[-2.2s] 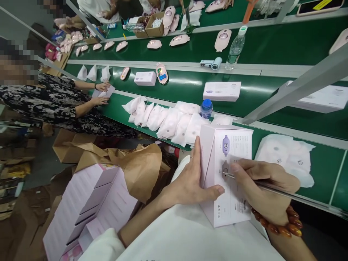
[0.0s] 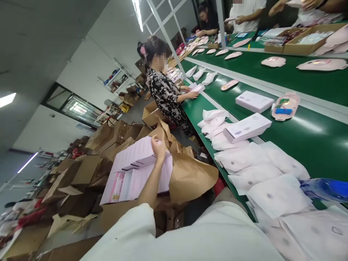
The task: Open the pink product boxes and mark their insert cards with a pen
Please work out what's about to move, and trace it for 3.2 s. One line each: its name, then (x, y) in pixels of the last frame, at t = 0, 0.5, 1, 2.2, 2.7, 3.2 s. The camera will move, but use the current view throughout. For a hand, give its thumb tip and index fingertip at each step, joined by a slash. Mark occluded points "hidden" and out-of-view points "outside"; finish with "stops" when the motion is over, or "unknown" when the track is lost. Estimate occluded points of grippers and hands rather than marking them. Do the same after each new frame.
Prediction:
pink product box: hidden (129, 183) (170, 165) (252, 224) (256, 225) (254, 220)
left hand: (166, 138)/(163, 135) (137, 183)/(131, 184) (170, 182)/(172, 181) unknown

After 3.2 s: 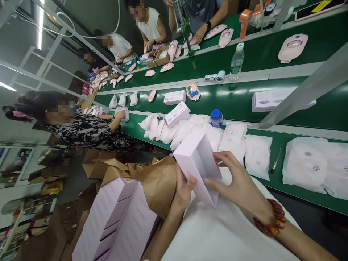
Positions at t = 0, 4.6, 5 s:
pen: (276, 160) (284, 153) (304, 180)
pink product box: (198, 167) (218, 170) (237, 177)
left hand: (192, 176)/(184, 157) (193, 154)/(200, 141) (225, 173)/(207, 142)
right hand: (202, 174)/(205, 157) (277, 138)/(277, 143) (306, 170)/(287, 185)

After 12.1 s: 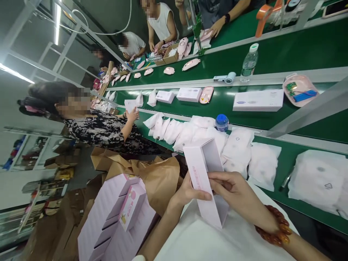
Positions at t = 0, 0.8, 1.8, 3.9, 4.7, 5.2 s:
pen: (287, 179) (287, 179) (287, 179) (287, 179) (316, 194) (340, 206)
pink product box: (207, 181) (205, 183) (194, 173) (224, 185) (219, 176) (223, 181)
right hand: (204, 177)/(193, 186) (212, 202)/(203, 205) (209, 198)/(211, 166) (250, 202)/(241, 180) unknown

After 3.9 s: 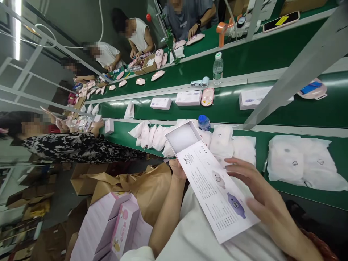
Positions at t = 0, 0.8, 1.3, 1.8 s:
pen: (265, 165) (285, 173) (300, 178) (273, 197)
pink product box: (211, 181) (207, 174) (210, 178) (206, 187)

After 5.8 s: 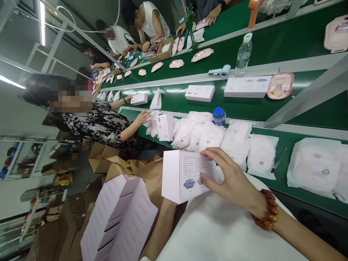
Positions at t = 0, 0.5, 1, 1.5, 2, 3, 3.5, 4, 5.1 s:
pen: (279, 159) (279, 159) (279, 159) (279, 159) (279, 159) (279, 159) (279, 159) (279, 159) (290, 160)
pink product box: (188, 175) (188, 175) (192, 174) (194, 169) (193, 169) (193, 163) (194, 163) (197, 165) (226, 181)
right hand: (202, 172)/(199, 156) (203, 171)/(202, 158) (201, 180)/(200, 156) (201, 185)/(203, 161) (199, 188)/(205, 162) (208, 187)/(212, 147) (233, 179)/(227, 148) (203, 183)/(204, 155) (277, 143)/(287, 155)

